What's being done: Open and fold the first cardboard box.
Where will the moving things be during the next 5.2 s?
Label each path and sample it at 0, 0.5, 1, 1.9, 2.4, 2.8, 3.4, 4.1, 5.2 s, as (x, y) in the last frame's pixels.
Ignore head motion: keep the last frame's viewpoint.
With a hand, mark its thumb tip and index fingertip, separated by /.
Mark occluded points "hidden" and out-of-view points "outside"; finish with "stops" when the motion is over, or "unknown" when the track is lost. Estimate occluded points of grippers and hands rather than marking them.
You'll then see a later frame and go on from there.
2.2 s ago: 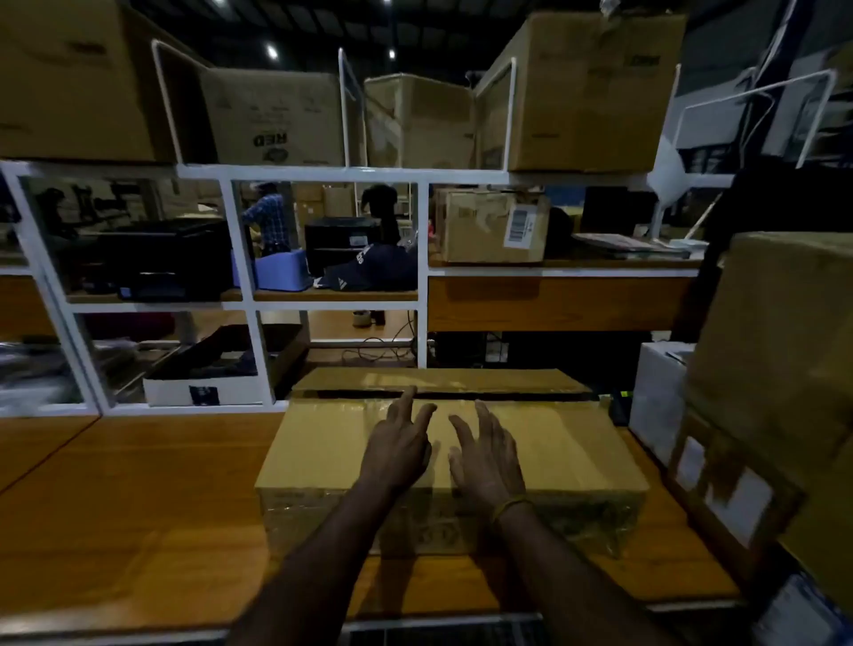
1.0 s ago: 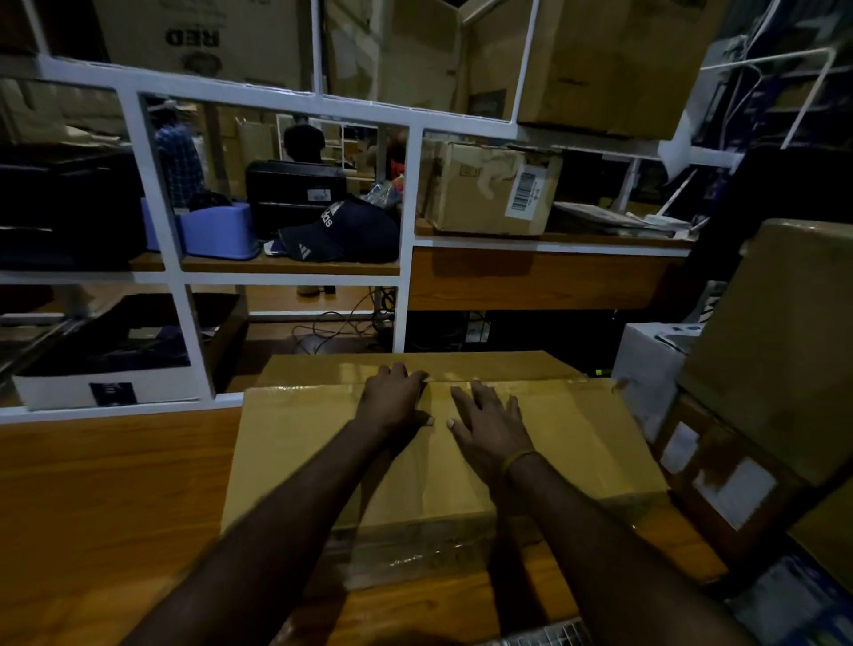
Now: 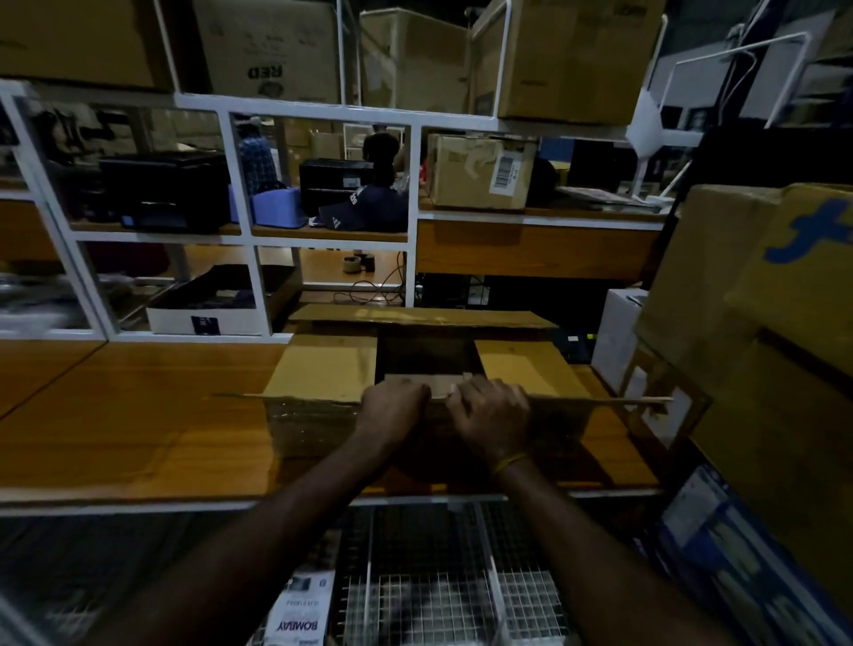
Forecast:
wide plain cardboard box: (429, 380) (431, 398) (422, 392) (402, 418) (392, 466) (392, 462) (395, 431) (391, 394) (394, 397)
left hand: (423, 405)/(425, 396) (430, 520)/(429, 444) (405, 455)/(417, 397) (374, 449)/(378, 450) (359, 503)/(370, 491) (376, 471)/(377, 460) (387, 396)/(385, 356) (382, 348)/(386, 315) (376, 350)/(378, 329)
right hand: (455, 387)/(460, 399) (448, 458)/(443, 444) (447, 444)/(439, 396) (427, 461)/(421, 448) (410, 506)/(410, 496) (404, 465)/(406, 445) (415, 392)/(425, 356) (414, 358)/(412, 326) (417, 373)/(413, 334)

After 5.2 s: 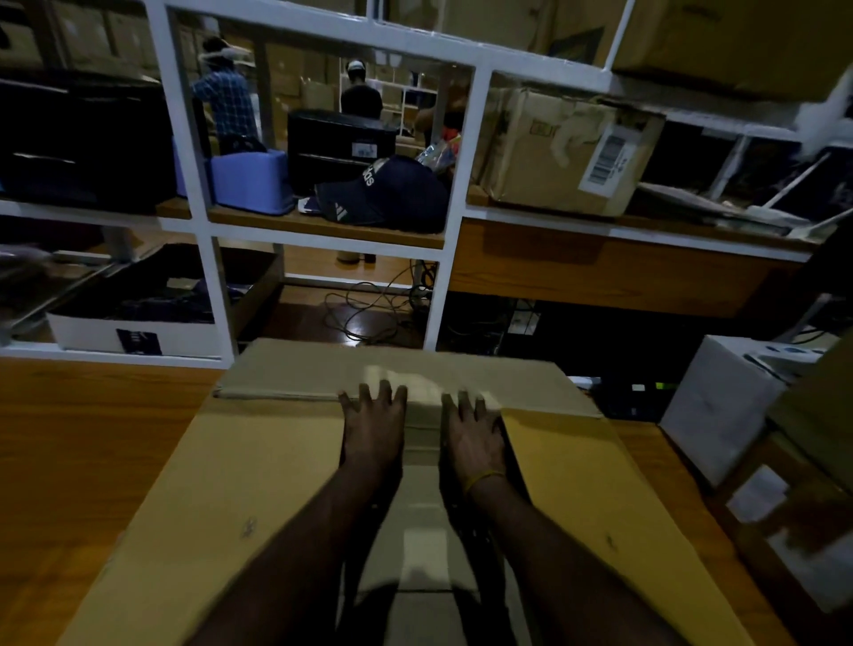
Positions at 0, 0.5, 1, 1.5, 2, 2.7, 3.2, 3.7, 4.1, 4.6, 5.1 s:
wide plain cardboard box: (424, 506) (424, 568) outside outside (528, 634) (528, 645) outside outside outside outside outside
left hand: (395, 416)/(398, 381) (487, 474)/(500, 424) (639, 525)/(669, 471) (722, 624)/(794, 583) outside/(767, 625) outside/(770, 620) outside outside outside outside outside
right hand: (455, 455)/(450, 393) (503, 526)/(519, 466) (630, 574)/(664, 510) outside/(835, 637) outside outside outside outside outside outside/(194, 613) outside

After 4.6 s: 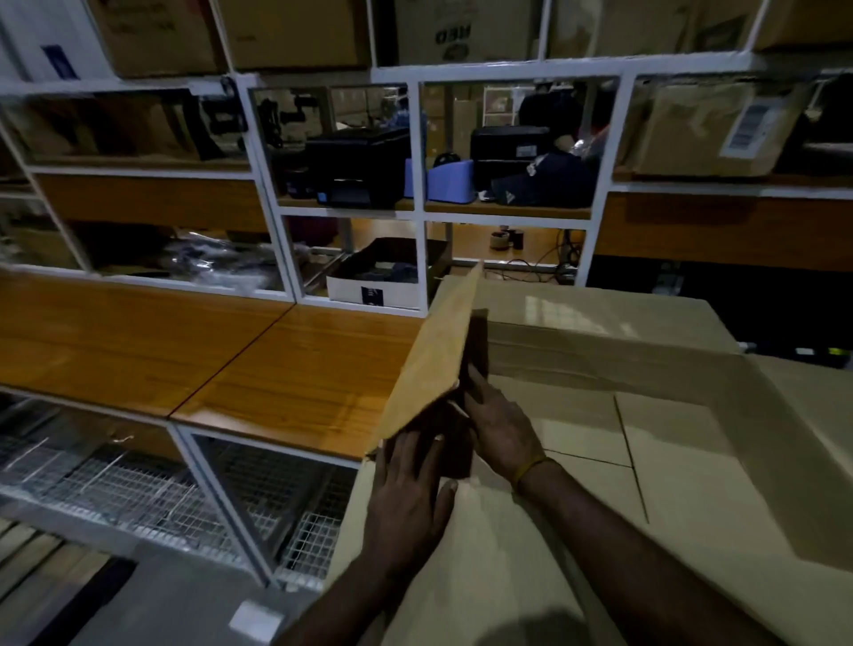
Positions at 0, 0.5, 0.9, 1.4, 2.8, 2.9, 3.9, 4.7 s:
wide plain cardboard box: (600, 446) (526, 431) (511, 424) (511, 424) (463, 530) (443, 526) (80, 517) (86, 451)
left hand: (448, 481)/(434, 442) (410, 464)/(384, 441) (405, 461)/(385, 452) (358, 455)/(357, 430) (332, 492)/(359, 460) (321, 495)/(347, 462) (46, 607)/(70, 566) (19, 566)/(41, 543)
right hand: (470, 418)/(454, 373) (394, 421)/(363, 394) (385, 420)/(367, 408) (364, 395)/(386, 398) (351, 593)/(369, 547) (343, 598)/(361, 551) outside/(93, 622) outside/(111, 568)

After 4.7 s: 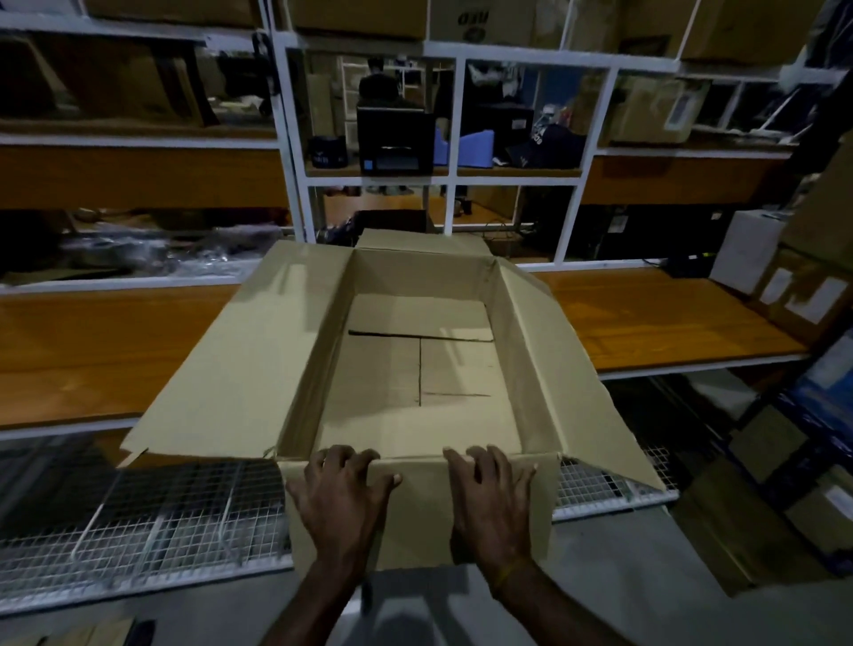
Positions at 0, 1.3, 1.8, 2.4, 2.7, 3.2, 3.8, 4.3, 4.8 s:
wide plain cardboard box: (416, 373) (352, 379) (342, 352) (344, 346) (341, 353) (343, 360) (352, 332) (358, 309) (368, 317)
left hand: (397, 479)/(377, 470) (348, 524)/(355, 487) (349, 499)/(359, 461) (350, 527)/(363, 482) (359, 541)/(370, 485) (361, 534)/(372, 476) (348, 432)/(362, 389) (373, 404)/(378, 358) (416, 393)/(416, 365)
right hand: (462, 540)/(449, 465) (423, 548)/(406, 483) (416, 511)/(401, 459) (432, 529)/(405, 468) (433, 508)/(408, 455) (436, 498)/(415, 448) (428, 418)/(405, 380) (424, 403)/(405, 347) (446, 392)/(438, 357)

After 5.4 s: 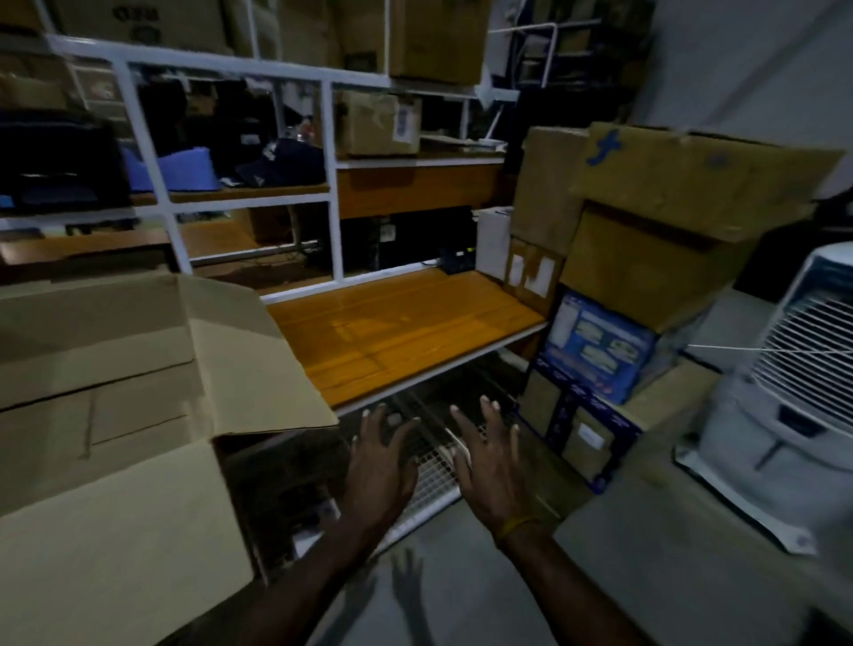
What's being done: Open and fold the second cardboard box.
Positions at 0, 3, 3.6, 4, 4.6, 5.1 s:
yellow cardboard box with blue logo: (693, 182) hidden hidden (523, 151) (526, 204) (508, 212)

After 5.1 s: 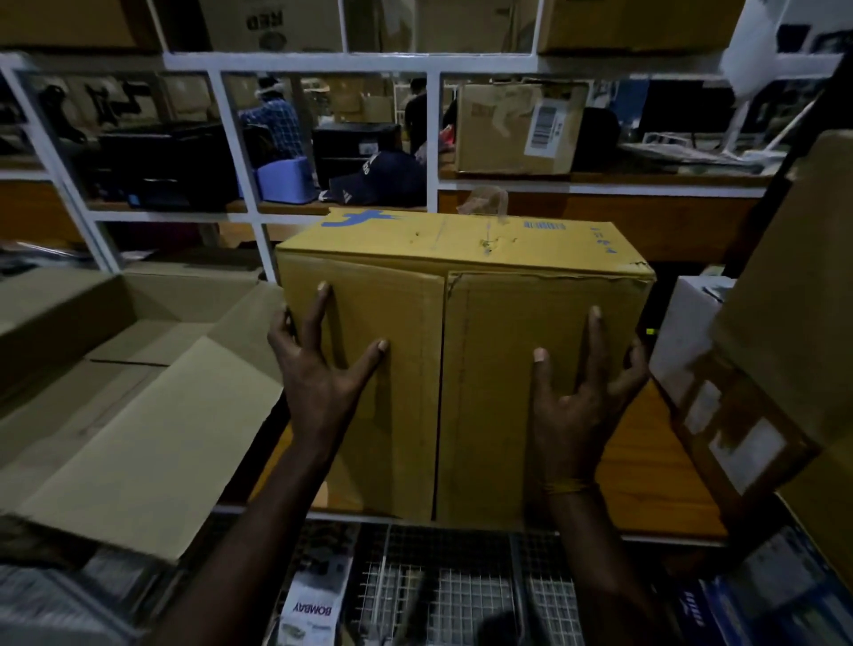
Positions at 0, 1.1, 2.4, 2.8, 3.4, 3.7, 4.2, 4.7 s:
yellow cardboard box with blue logo: (453, 353) (391, 403) (407, 372) (403, 374) (414, 373) (429, 371) (422, 378) (441, 385)
left hand: (383, 342)/(318, 287) (393, 384)/(395, 375) (398, 391)/(404, 378) (407, 397)/(418, 367) (510, 376)/(525, 329) (521, 403)/(555, 385) (519, 410)/(543, 415) (492, 396)/(509, 376)
right hand: (542, 348)/(597, 313) (450, 383)/(474, 372) (417, 405)/(425, 380) (419, 408)/(424, 388) (516, 425)/(545, 370) (522, 420)/(568, 396) (537, 425)/(542, 430) (519, 426)/(530, 415)

